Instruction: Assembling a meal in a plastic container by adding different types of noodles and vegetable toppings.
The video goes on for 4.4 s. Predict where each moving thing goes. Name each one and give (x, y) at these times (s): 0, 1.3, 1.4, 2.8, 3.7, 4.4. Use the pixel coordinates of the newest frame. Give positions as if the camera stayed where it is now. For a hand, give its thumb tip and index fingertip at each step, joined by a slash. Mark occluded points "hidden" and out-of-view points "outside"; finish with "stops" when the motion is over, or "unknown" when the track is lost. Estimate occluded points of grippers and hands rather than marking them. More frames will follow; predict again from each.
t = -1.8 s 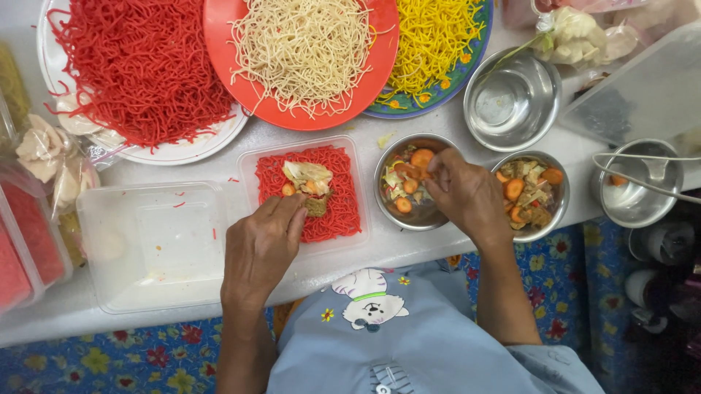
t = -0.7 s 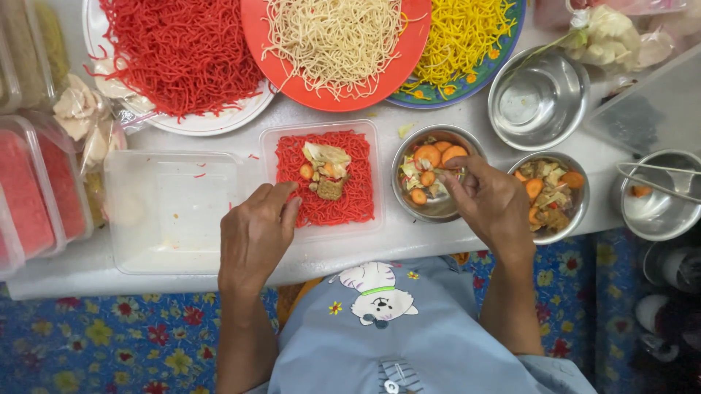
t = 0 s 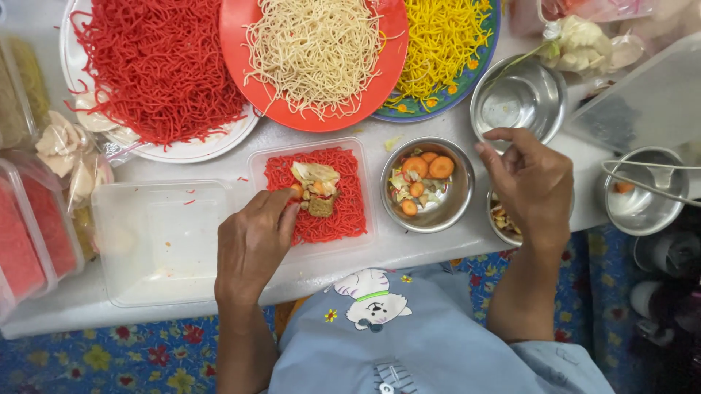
small clear sachet of red sauce: hidden hidden hidden (328, 184) (326, 188) (329, 160)
left hand: (299, 205)/(296, 193) (292, 206)/(290, 190) (291, 207)/(288, 191) (307, 198)/(308, 187) (309, 179)/(316, 168) (312, 154)/(315, 149)
right hand: (483, 146)/(488, 138) outside/(630, 1) outside (361, 166)/(357, 155) (343, 181)/(342, 172) (351, 167)/(349, 161)

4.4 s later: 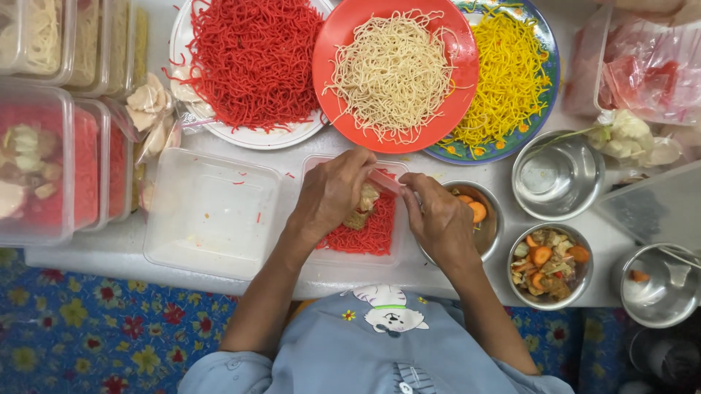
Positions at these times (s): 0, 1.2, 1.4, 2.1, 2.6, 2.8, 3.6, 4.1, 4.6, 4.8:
left hand: (370, 171)/(373, 167) (359, 171)/(360, 175) (362, 170)/(359, 177) (352, 180)/(358, 182) (273, 184)/(267, 162) (153, 150)/(141, 141) (150, 141)/(133, 150) (151, 142)/(138, 146) (141, 147)/(135, 145) (146, 140)/(145, 136)
right hand: (403, 191)/(402, 186) (391, 184)/(397, 188) (389, 181)/(397, 185) (394, 188)/(390, 183) (395, 197)/(398, 191) (393, 205)/(395, 199) (395, 212)/(395, 204) (396, 215)/(397, 207) (391, 213)/(390, 206) (391, 214)/(390, 206)

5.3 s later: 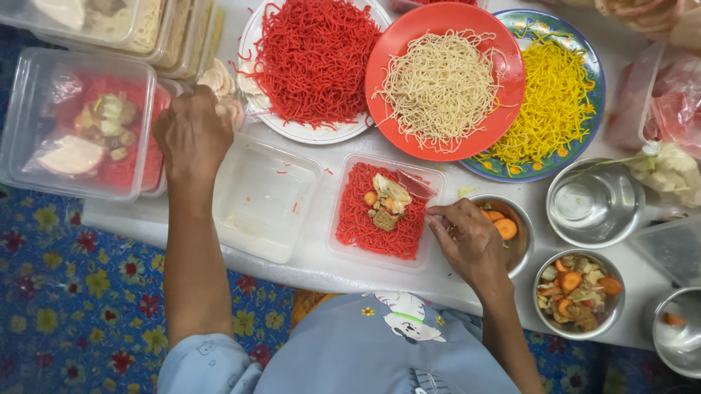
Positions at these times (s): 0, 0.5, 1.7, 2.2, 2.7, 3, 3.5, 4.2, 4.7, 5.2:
small clear packet of pale crackers: (222, 109) (333, 178) (355, 186) (362, 179) (359, 182) stops
left hand: (217, 113)/(211, 108) (326, 191)/(318, 166) (359, 195)/(350, 173) (365, 190)/(358, 178) (356, 182)/(349, 182) (355, 185)/(350, 182) (352, 193)/(347, 188) (358, 207)/(358, 210) (362, 231)/(361, 230) (353, 242)/(351, 238)
right hand: (428, 219)/(427, 212) (394, 234)/(395, 204) (377, 178)/(368, 168) (420, 201)/(417, 182) (427, 217)/(428, 199) (423, 223)/(421, 207) (412, 234)/(410, 217) (397, 244)/(397, 239) (378, 244)/(384, 248) (386, 245)/(395, 248)

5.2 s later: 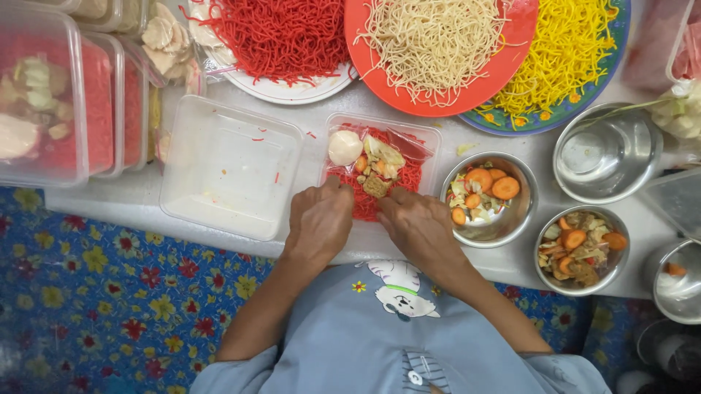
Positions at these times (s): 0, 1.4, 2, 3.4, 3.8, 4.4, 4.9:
clear plastic container of red noodles with toppings: (379, 173) (378, 174) (388, 156) stops
left hand: (341, 212)/(339, 207) (356, 234)/(359, 231) (366, 211)/(366, 219) (363, 191)/(360, 192) (352, 189)/(350, 190) (385, 178)/(378, 178) (388, 181)/(380, 174)
right hand: (377, 214)/(387, 216) (413, 185)/(412, 177) (439, 153)/(437, 146) (396, 197)/(403, 197) (395, 200)/(400, 196) (406, 195)/(404, 183) (429, 187)/(426, 173)

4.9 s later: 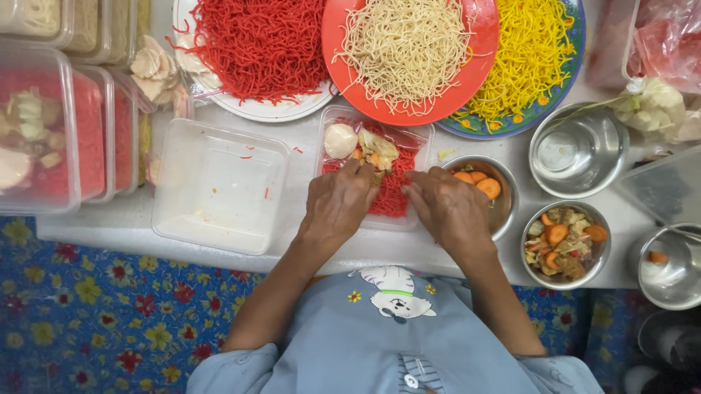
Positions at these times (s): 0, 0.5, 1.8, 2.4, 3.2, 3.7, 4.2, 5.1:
left hand: (372, 188)/(363, 182) (391, 197)/(391, 199) (368, 195)/(376, 196) (331, 200)/(331, 208) (324, 198)/(328, 209) (329, 199)/(339, 197) (330, 202)/(338, 202) (366, 206)/(374, 209)
right hand: (410, 191)/(407, 178) (420, 189)/(419, 177) (404, 174)/(412, 185) (394, 192)/(407, 202) (390, 206)/(397, 207) (385, 201)/(391, 203) (386, 205)/(394, 208) (409, 180)/(416, 188)

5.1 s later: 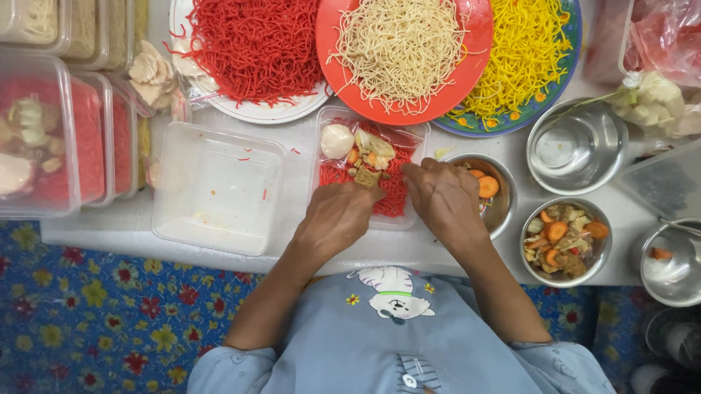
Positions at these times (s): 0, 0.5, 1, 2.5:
left hand: (363, 204)/(371, 207) (333, 199)/(342, 207) (330, 200)/(340, 206) (316, 196)/(325, 193)
right hand: (406, 178)/(413, 185) (401, 183)/(412, 197) (383, 206)/(394, 215) (387, 204)/(399, 209)

